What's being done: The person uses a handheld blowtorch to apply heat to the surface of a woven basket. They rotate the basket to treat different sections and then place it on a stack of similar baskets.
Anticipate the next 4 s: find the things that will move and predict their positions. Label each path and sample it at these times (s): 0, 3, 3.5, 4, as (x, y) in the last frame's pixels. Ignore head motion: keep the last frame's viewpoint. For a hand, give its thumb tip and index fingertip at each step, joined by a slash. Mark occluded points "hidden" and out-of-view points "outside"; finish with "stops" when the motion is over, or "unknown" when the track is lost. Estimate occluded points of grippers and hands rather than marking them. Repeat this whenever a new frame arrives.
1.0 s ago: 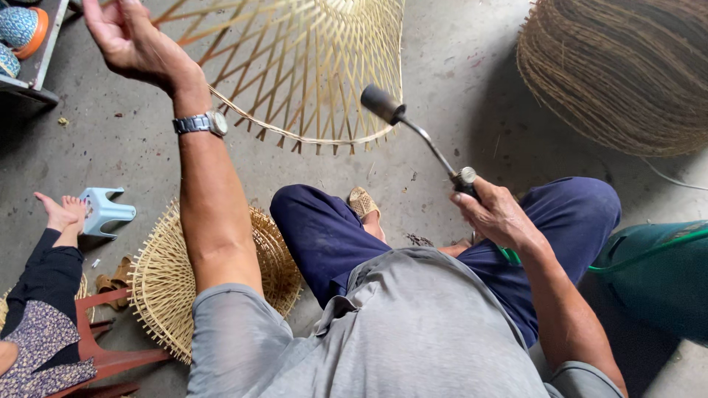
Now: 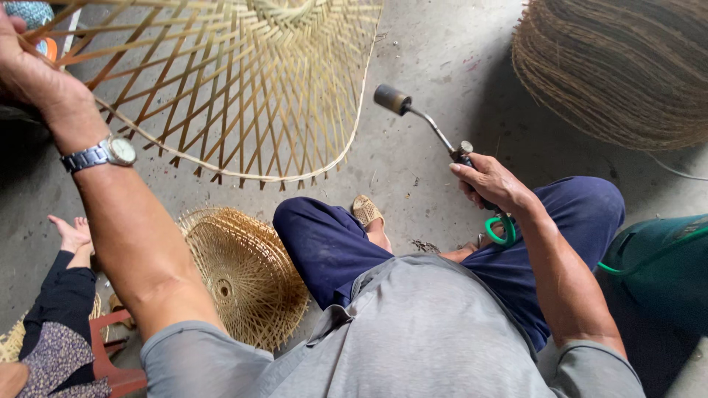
handheld gas blowtorch: (439, 134) (481, 110) (490, 102) (494, 104)
right hand: (451, 167)/(464, 185) (484, 145)/(487, 152) (497, 139)/(500, 145) (498, 140)/(501, 145)

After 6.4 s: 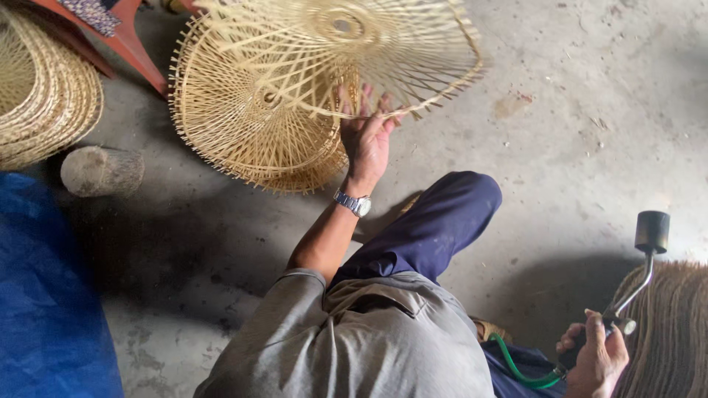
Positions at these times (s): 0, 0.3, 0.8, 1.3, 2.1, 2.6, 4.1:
handheld gas blowtorch: (631, 296) (618, 302) (599, 283) (598, 280) (600, 280) (609, 286) (600, 291)
woven bamboo basket: (341, 31) (237, 59) (228, 97) (234, 109) (232, 99) (225, 94) (204, 93)
left hand: (380, 113)/(339, 84) (314, 116)/(272, 109) (287, 131)/(271, 133) (311, 180)/(318, 191) (250, 160)/(240, 165) (306, 160)/(293, 148) (252, 118)/(252, 120)
right hand: (595, 317)/(589, 315) (585, 324)/(578, 329) (573, 311)/(567, 311) (571, 309)/(566, 311) (574, 305)/(568, 306) (582, 309)/(576, 310) (576, 313)/(570, 314)

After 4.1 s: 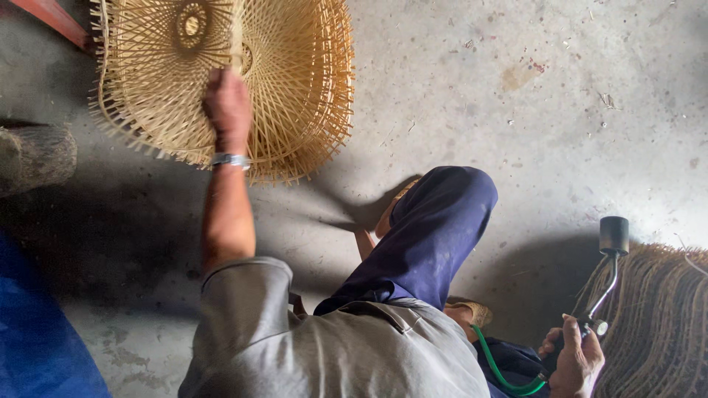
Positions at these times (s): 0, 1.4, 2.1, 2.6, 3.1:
handheld gas blowtorch: (602, 298) hidden outside outside outside
woven bamboo basket: (183, 44) (394, 178) stops
left hand: (239, 77)/(239, 80) (356, 181)/(352, 176) outside outside outside

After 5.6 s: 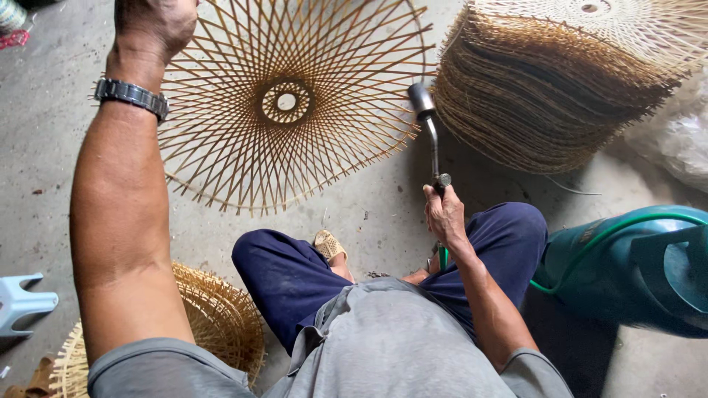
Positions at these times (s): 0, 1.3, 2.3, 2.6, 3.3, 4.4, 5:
handheld gas blowtorch: (435, 155) (429, 105) (399, 87) (380, 93) (353, 133) (369, 163) (412, 151)
woven bamboo basket: hidden (306, 116) (328, 124) (342, 121) (349, 83) hidden hidden
right hand: (428, 186)/(429, 193) (426, 145)/(425, 157) (388, 127)/(388, 140) (376, 139)/(380, 154) (367, 164)/(373, 179) (375, 194)/(380, 204) (406, 184)/(409, 196)

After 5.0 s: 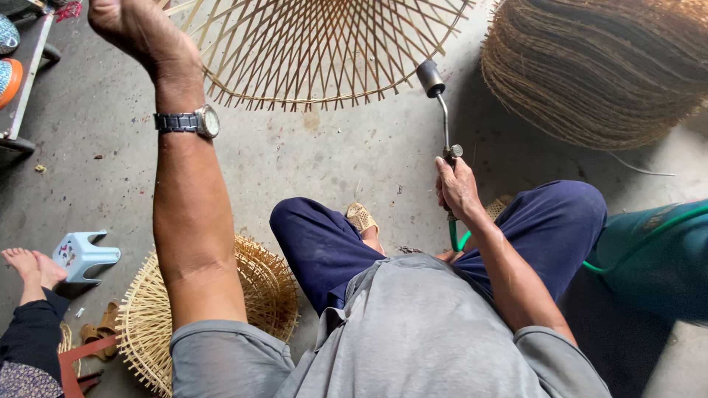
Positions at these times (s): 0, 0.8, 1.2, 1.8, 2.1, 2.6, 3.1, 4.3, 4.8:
handheld gas blowtorch: (446, 127) (454, 109) (438, 104) (468, 118) (483, 114) (494, 98) (467, 88) (404, 95) (369, 128)
woven bamboo basket: hidden (324, 26) (331, 21) (329, 45) (329, 59) (329, 65) (335, 74) (376, 77) (392, 34)
right hand: (437, 162)/(440, 176) (445, 143)/(448, 158) (435, 142)/(440, 155) (458, 146)/(460, 160) (468, 146)/(468, 158) (482, 131)/(482, 145) (468, 127)/(468, 140) (421, 131)/(420, 140) (389, 169)/(396, 181)

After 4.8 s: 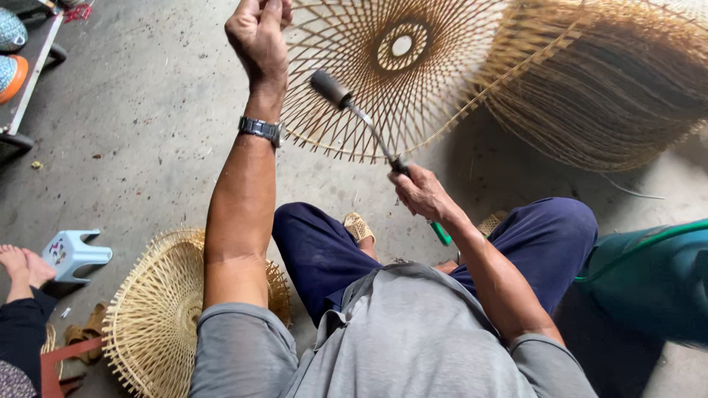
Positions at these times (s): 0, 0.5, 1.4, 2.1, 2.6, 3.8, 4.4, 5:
handheld gas blowtorch: (376, 135) (439, 143) (520, 58) (448, 120) (446, 119) (406, 122) (383, 113) (419, 121)
woven bamboo basket: (402, 48) (408, 44) (368, 125) (390, 152) (403, 133) (349, 128) (308, 142) (312, 137)
left hand: outside/(285, 6) outside/(266, 1) (336, 65)/(339, 55) (366, 116)/(353, 89) (419, 191)/(408, 163) (292, 59)/(287, 45) (256, 59)/(253, 36) (233, 54)/(224, 41)
right hand: (393, 174)/(400, 186) (434, 177)/(435, 188) (498, 113)/(513, 114) (437, 165)/(437, 165) (428, 160)/(429, 159) (417, 159)/(422, 169) (397, 148)/(400, 160) (423, 154)/(426, 166)

